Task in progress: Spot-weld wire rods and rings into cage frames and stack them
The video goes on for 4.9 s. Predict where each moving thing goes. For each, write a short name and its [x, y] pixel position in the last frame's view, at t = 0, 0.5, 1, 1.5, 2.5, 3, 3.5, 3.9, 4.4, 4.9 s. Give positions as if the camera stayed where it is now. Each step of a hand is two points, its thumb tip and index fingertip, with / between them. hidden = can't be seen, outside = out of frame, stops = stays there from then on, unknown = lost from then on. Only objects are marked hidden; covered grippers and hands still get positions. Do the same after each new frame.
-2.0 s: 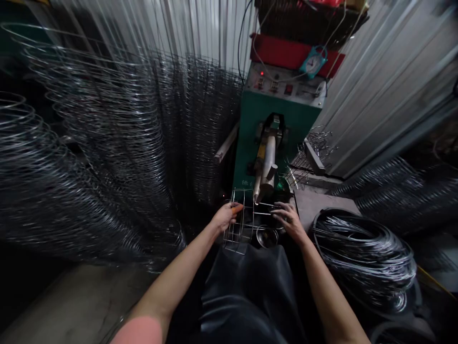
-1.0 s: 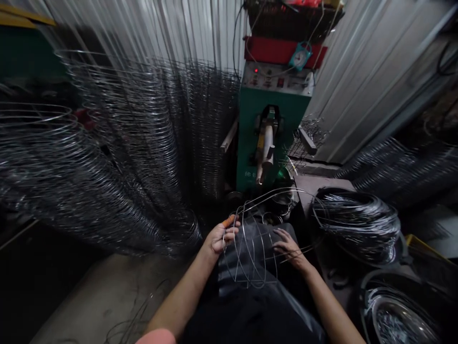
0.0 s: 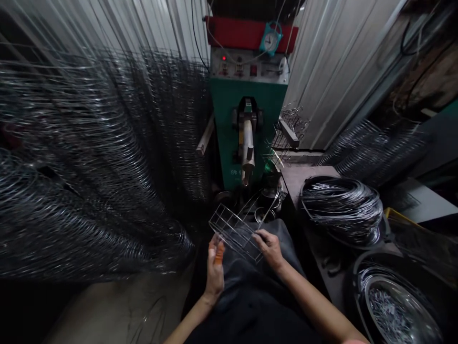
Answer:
wire basket with hoop handle: [238, 232] [238, 226] [239, 227] [241, 208] [241, 202] [239, 201] [237, 197] [238, 195] [239, 198] [237, 224]
left hand: [221, 244]/[219, 234] [240, 233]/[225, 219] [238, 227]/[226, 215] [239, 198]/[229, 194] [238, 190]/[230, 188] [237, 188]/[230, 188] [234, 184]/[227, 185] [234, 181]/[227, 182] [234, 187]/[229, 185] [215, 213]/[219, 209]
right hand: [253, 235]/[252, 239] [251, 229]/[248, 230] [266, 211]/[266, 210] [256, 188]/[258, 191] [254, 182]/[256, 183] [259, 188]/[262, 190] [254, 182]/[258, 186] [253, 179]/[257, 183] [253, 187]/[258, 190] [289, 192]/[287, 184]

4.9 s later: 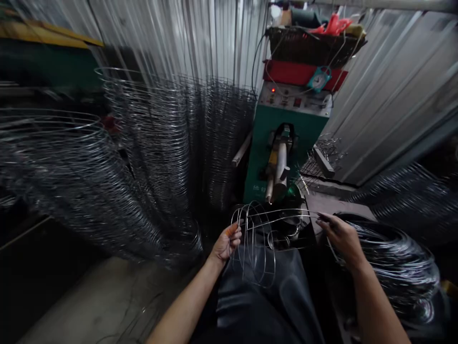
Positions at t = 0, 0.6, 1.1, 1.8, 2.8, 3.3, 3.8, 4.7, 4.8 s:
wire basket with hoop handle: [258, 242] [270, 285] [271, 296] [259, 293] [263, 284] stops
left hand: [238, 225]/[242, 221] [252, 229]/[253, 200] [265, 196]/[268, 193] [262, 214]/[264, 212] [261, 210]/[266, 207] [260, 207]/[265, 206] [262, 204]/[264, 205] [227, 230]/[226, 242] [223, 250]/[226, 268]
right hand: [320, 223]/[317, 214] [289, 217]/[285, 213] [303, 206]/[299, 204] [281, 217]/[278, 218] [279, 210]/[274, 208] [278, 209]/[274, 208] [277, 209]/[275, 210] [318, 275]/[311, 275] [315, 300]/[306, 288]

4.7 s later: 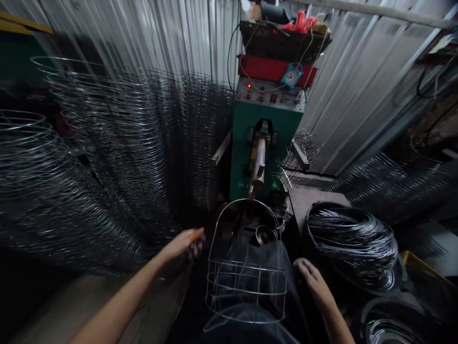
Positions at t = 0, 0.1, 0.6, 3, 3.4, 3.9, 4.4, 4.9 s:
wire basket with hoop handle: [247, 277] [247, 277] [247, 278] [229, 252] [228, 259] [228, 252] [230, 238] [231, 234]
small wire hook: hidden hidden hidden hidden [265, 233] [258, 224] [256, 211] [254, 202]
left hand: [206, 231]/[208, 243] [203, 251]/[208, 269] [209, 293]/[215, 284] [230, 269]/[217, 242] [226, 271]/[215, 248] [225, 257]/[216, 242] [228, 241]/[217, 230] [228, 230]/[219, 222]
right hand: [297, 262]/[292, 263] [294, 286]/[288, 276] [280, 308]/[280, 282] [399, 336]/outside [271, 228]/[269, 238] [262, 218]/[260, 228] [259, 207]/[257, 215] [257, 199]/[256, 206]

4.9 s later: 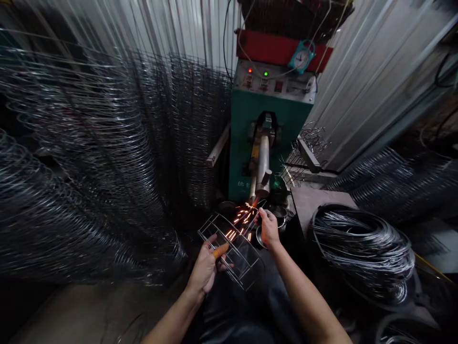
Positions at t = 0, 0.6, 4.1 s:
right hand: [260, 207]/[259, 214] [255, 255]/[251, 260] outside/[402, 342]

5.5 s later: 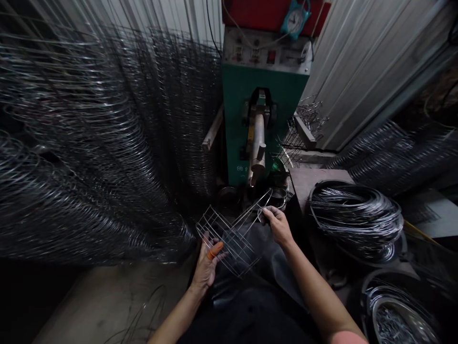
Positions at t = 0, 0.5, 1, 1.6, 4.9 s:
wire basket with hoop handle: [229, 241] [225, 246] [226, 240] [230, 232] outside
small wire hook: [261, 214] [259, 216] [260, 214] [258, 200] hidden
left hand: [216, 244]/[210, 231] [234, 240]/[217, 215] [257, 221]/[252, 215] [256, 205]/[248, 201] [90, 290]/[74, 282]
right hand: [264, 209]/[262, 216] [261, 211]/[261, 219] [262, 209]/[262, 217] [260, 195]/[259, 200] unknown

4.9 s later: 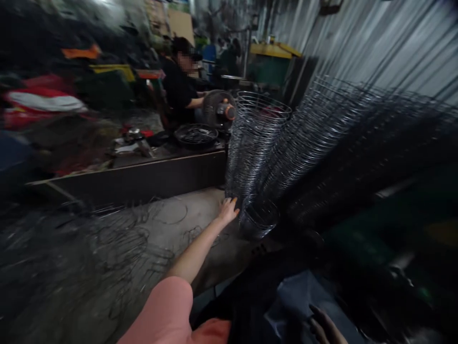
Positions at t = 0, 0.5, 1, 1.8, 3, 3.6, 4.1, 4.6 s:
round wire basket frame: [258, 214] [258, 214] [272, 205] [370, 318] outside outside outside [372, 319]
left hand: [237, 209]/[236, 199] [264, 240]/[263, 235] [270, 201]/[271, 202] [329, 242]/[325, 233] outside/[367, 320] unknown

